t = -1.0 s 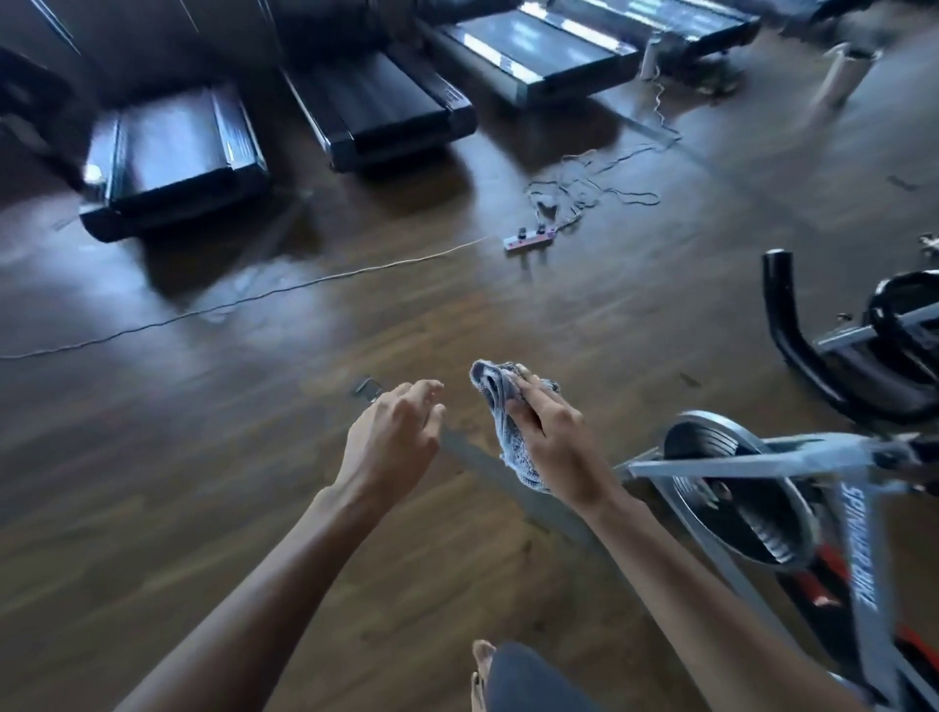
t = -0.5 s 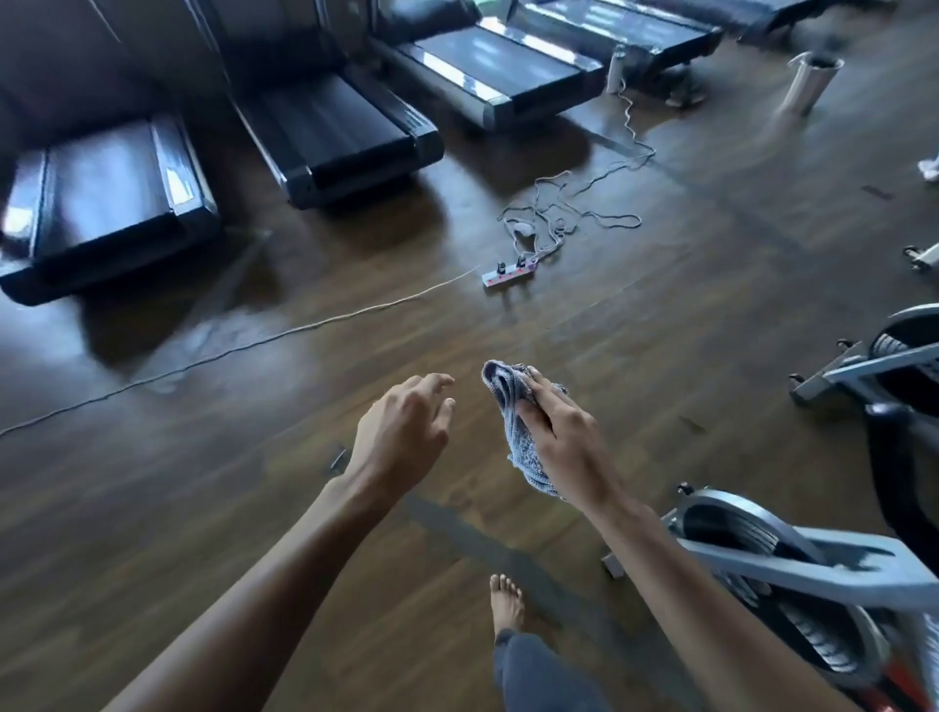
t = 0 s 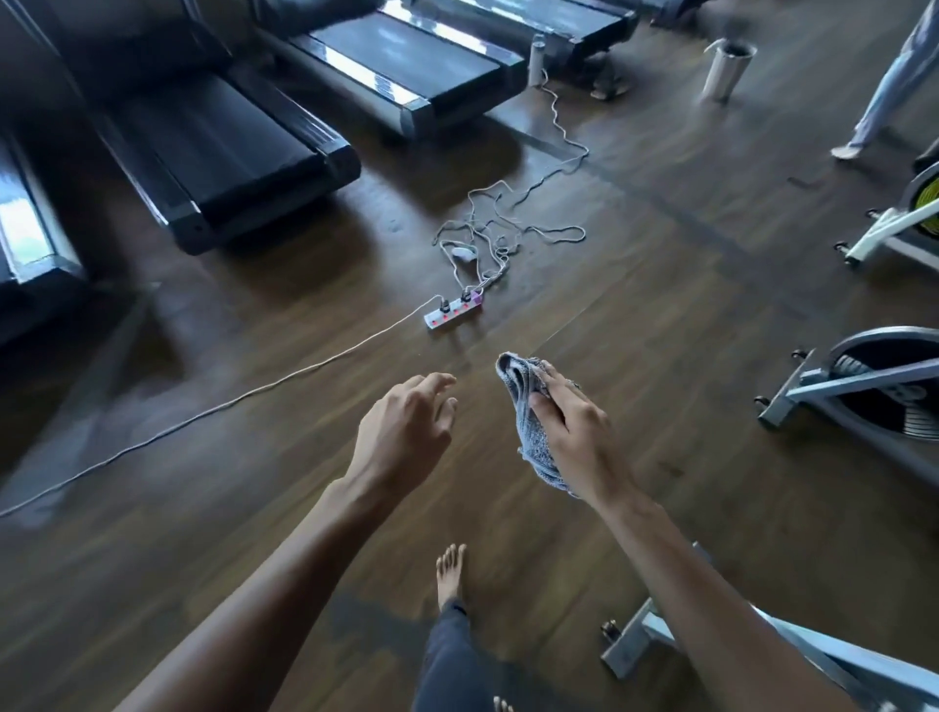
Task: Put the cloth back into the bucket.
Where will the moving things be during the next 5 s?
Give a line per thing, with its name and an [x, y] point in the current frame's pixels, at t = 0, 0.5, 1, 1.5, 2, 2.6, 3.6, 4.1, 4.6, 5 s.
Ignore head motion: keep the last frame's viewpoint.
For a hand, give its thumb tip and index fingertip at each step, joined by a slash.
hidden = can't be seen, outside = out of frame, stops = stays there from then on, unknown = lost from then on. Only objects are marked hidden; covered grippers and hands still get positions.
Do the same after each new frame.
blue-gray cloth: [530, 420] [555, 249] [623, 171] [661, 87] [706, 41] outside outside outside stops
left hand: [451, 386]/[455, 367] [502, 215]/[509, 210] [589, 136]/[594, 132] [631, 66]/[636, 66] [684, 21]/[688, 24] outside outside outside outside outside
right hand: [532, 389]/[532, 360] [562, 228]/[568, 213] [634, 149]/[636, 141] [669, 73]/[674, 70] [718, 23]/[723, 23] outside outside outside stops

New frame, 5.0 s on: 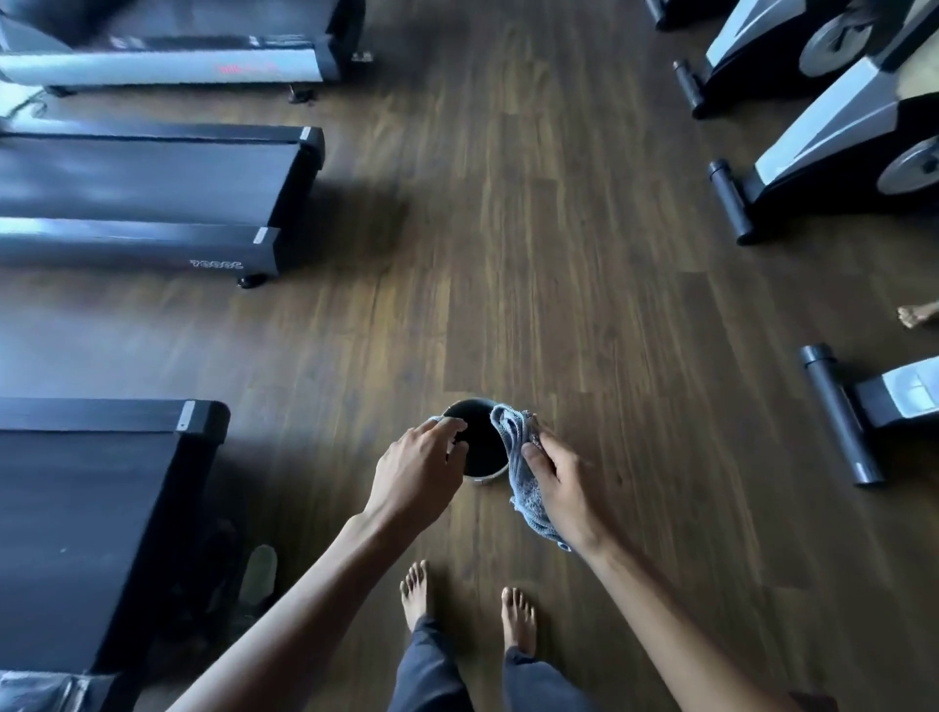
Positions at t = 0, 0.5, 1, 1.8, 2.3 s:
blue-gray cloth: [522, 473] [493, 419] [489, 462] [481, 473] [480, 476]
left hand: [460, 434]/[465, 414] [445, 391]/[454, 378] [449, 455]/[453, 443] [454, 474]/[455, 468] [455, 473]/[456, 468]
right hand: [522, 441]/[517, 418] [497, 400]/[499, 380] [488, 454]/[488, 441] [467, 483]/[478, 466] [482, 487]/[480, 475]

